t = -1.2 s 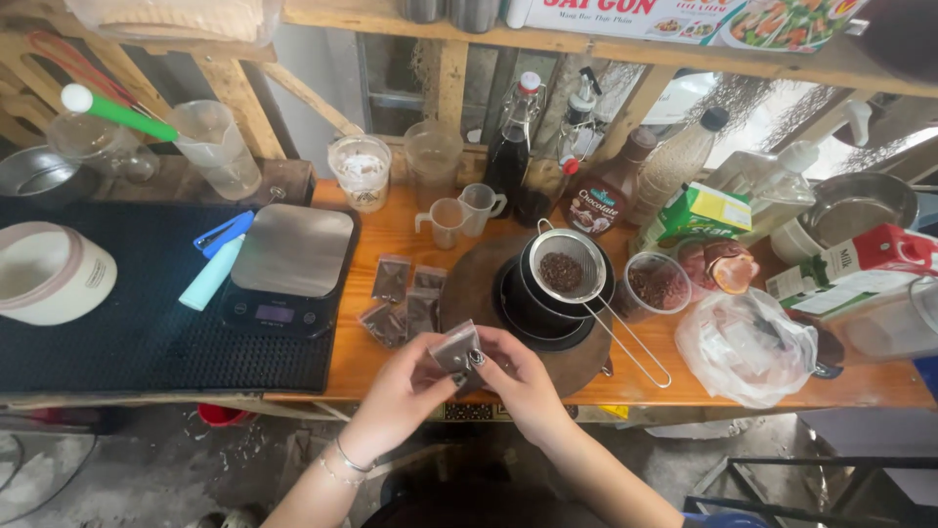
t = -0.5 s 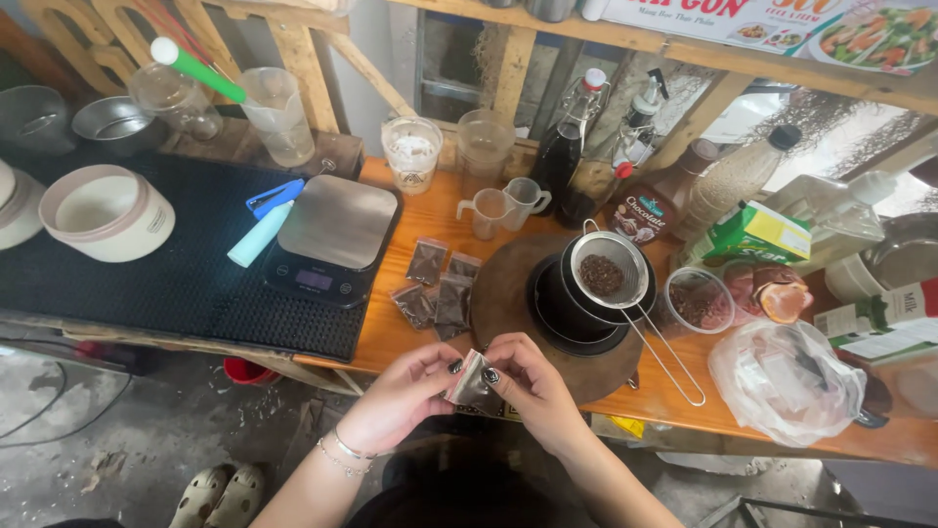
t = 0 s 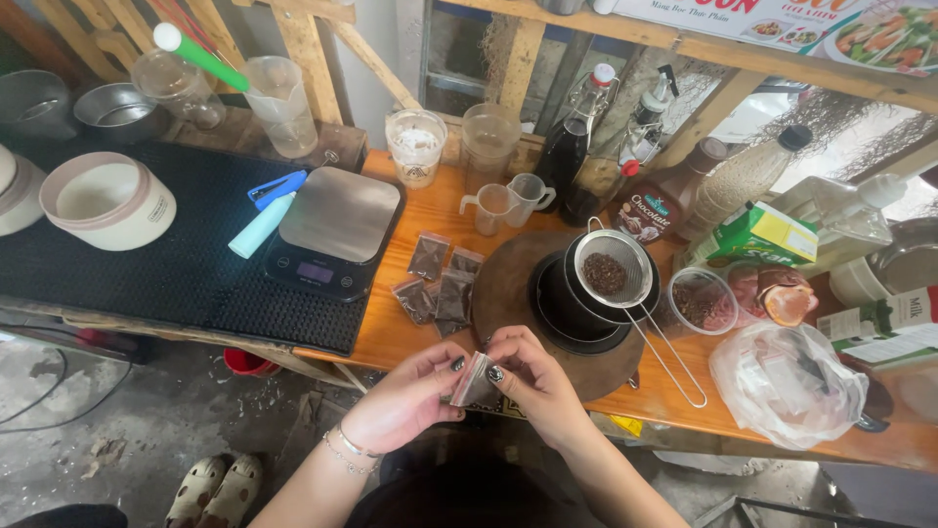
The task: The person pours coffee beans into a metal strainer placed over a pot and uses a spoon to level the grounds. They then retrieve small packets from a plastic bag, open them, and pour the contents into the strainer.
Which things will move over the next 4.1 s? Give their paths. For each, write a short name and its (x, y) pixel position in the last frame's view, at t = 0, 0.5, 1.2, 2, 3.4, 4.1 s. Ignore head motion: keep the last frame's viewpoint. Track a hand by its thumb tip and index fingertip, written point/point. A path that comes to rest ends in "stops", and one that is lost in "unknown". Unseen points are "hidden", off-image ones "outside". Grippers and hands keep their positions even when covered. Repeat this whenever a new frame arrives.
small clear zip packet of dark grounds: (473, 381) (496, 378) (525, 337) (516, 371) (627, 265) hidden
left hand: (465, 368)/(464, 372) (489, 368)/(485, 372) (523, 355)/(518, 365) (509, 375)/(493, 387) (460, 438)/(462, 417) (448, 443)/(449, 423)
right hand: (492, 373)/(487, 366) (517, 372)/(510, 363) (535, 354)/(539, 376) (532, 404)/(533, 343) (630, 284)/(639, 263) (608, 267)/(622, 245)

